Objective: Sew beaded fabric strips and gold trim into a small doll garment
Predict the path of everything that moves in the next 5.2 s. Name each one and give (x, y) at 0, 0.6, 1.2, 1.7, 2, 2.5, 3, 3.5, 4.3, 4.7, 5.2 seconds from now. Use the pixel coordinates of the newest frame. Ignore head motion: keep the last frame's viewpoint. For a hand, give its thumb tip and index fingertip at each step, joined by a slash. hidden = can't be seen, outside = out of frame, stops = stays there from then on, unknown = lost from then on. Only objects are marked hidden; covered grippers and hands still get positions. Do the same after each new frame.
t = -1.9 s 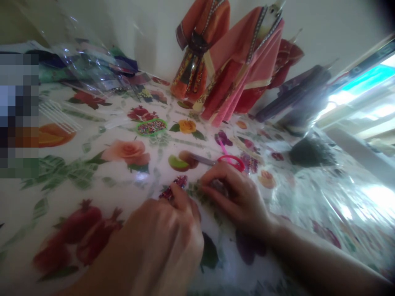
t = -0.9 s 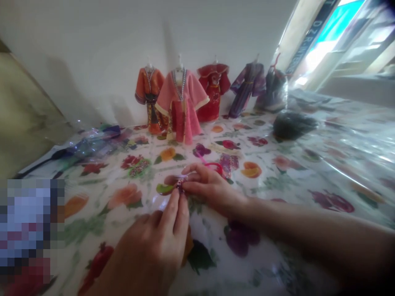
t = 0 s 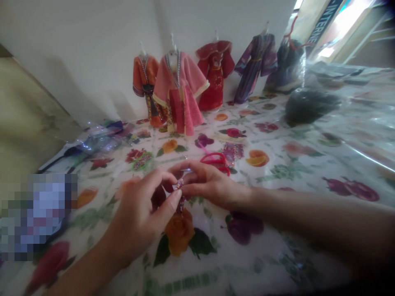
purple beaded fabric strip: (180, 192) (177, 191) (179, 199) (180, 197) (172, 186) (175, 190) (176, 187) (176, 186) (175, 176) (173, 175) (173, 173)
left hand: (179, 191)/(178, 188) (175, 186)/(173, 191) (169, 175)/(175, 196) (176, 182)/(166, 202) (166, 174)/(161, 194) (173, 178)/(166, 195) (171, 175)/(164, 193) (174, 177)/(166, 196) (171, 177)/(165, 192) (169, 176)/(165, 193) (164, 170)/(163, 189)
right hand: (180, 191)/(173, 172) (180, 198)/(171, 183) (179, 196)/(180, 195) (178, 192)/(180, 195) (179, 191)/(182, 193) (177, 189)/(183, 195) (180, 174)/(185, 195) (179, 176)/(184, 196) (181, 179)/(187, 191) (180, 176)/(189, 189) (185, 164)/(180, 177)

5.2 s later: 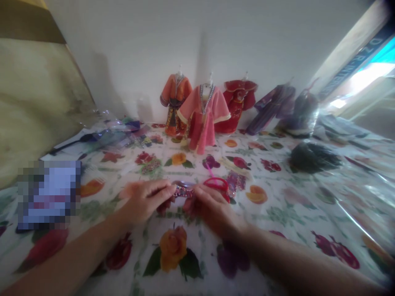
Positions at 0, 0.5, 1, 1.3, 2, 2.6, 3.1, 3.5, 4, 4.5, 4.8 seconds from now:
purple beaded fabric strip: (183, 192) (181, 192) (179, 198) (183, 199) (184, 196) (186, 189) (182, 193) (185, 194) (188, 195) (186, 209) (184, 209)
left hand: (176, 187)/(170, 204) (174, 184)/(170, 201) (173, 187)/(170, 204) (178, 193)/(175, 202) (181, 191)/(174, 206) (177, 190)/(173, 203) (185, 199)/(178, 208) (180, 194)/(177, 208) (181, 200)/(171, 216) (184, 212)/(186, 212) (182, 210)/(180, 214)
right hand: (195, 187)/(187, 197) (194, 191)/(191, 199) (189, 197)/(189, 201) (192, 191)/(185, 201) (190, 196)/(190, 202) (192, 194)/(190, 196) (194, 192)/(193, 198) (197, 188)/(194, 195) (201, 185)/(202, 197) (189, 206)/(190, 217) (190, 201)/(189, 211)

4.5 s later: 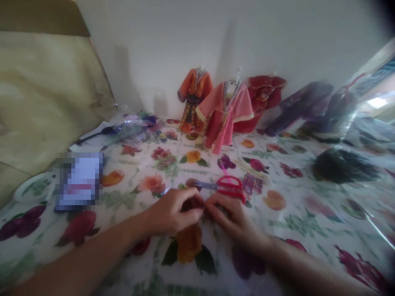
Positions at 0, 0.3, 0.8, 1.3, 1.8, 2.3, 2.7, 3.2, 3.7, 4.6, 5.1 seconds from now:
purple beaded fabric strip: (204, 208) (202, 208) (205, 224) stops
left hand: (203, 212)/(205, 212) (200, 209)/(198, 212) (198, 224)/(197, 229) stops
right hand: (208, 206)/(208, 216) (208, 201)/(207, 210) (193, 176)/(191, 178) (189, 171)/(188, 173) (188, 183)/(182, 180) (185, 185)/(179, 180) (185, 165)/(179, 166) (172, 158)/(169, 157) (170, 161)/(166, 158) (171, 153)/(163, 143) (225, 184)/(217, 177)

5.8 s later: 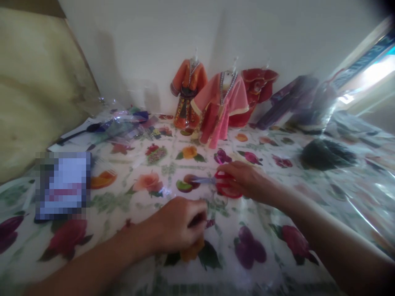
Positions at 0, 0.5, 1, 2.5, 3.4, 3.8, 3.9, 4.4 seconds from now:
purple beaded fabric strip: (209, 223) hidden hidden (209, 205) (206, 198) (205, 188) (205, 187) (205, 182)
red-handled scissors: (219, 183) (189, 201) (181, 206) stops
left hand: (202, 223)/(201, 229) (209, 251)/(205, 254) (208, 250)/(203, 251) (208, 202)/(204, 204) (206, 194)/(203, 195) (205, 195)/(201, 191) (204, 194)/(200, 191) (204, 192)/(198, 185)
right hand: (227, 178)/(219, 173) (197, 193)/(187, 189) (184, 188)/(179, 173) (216, 192)/(215, 194) (211, 188)/(212, 194) (210, 179)/(212, 186) (210, 179)/(212, 186) (211, 171)/(212, 180)

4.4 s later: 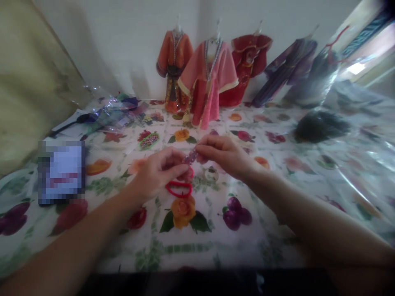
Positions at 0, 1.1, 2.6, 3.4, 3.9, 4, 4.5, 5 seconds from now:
purple beaded fabric strip: (191, 158) (190, 161) (183, 182) (187, 201) (192, 165) (191, 167) (189, 165) (186, 164)
left hand: (190, 167)/(186, 162) (194, 168)/(193, 166) (162, 130)/(167, 145) outside/(205, 21) (194, 148)/(198, 157) (196, 157)/(201, 157) (192, 172)/(197, 158) (191, 161)/(191, 157)
right hand: (196, 147)/(198, 156) (195, 151)/(198, 159) (188, 186)/(187, 182) (192, 200)/(192, 200) (196, 173)/(195, 173) (195, 171)/(193, 173) (194, 169)/(193, 171) (196, 164)/(194, 163)

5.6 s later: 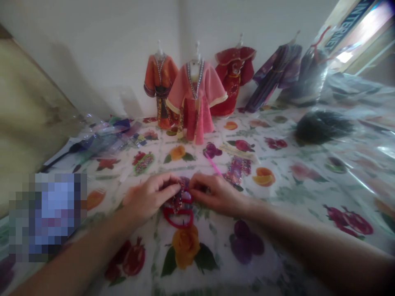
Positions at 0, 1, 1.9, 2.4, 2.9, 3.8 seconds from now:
purple beaded fabric strip: (179, 196) (161, 178) (162, 185) (188, 212) (191, 207) (194, 220)
small clear ring: hidden (211, 196) (207, 195) (202, 192) (203, 192) (205, 209)
left hand: (183, 186)/(184, 187) (163, 167)/(164, 166) (168, 172)/(168, 173) (192, 198)/(193, 202) (192, 199)/(193, 200) (197, 212)/(199, 218)
right hand: (192, 193)/(192, 194) (211, 162)/(213, 166) (217, 202)/(216, 206) (208, 206)/(203, 204) (214, 204)/(212, 207) (209, 207)/(210, 209)

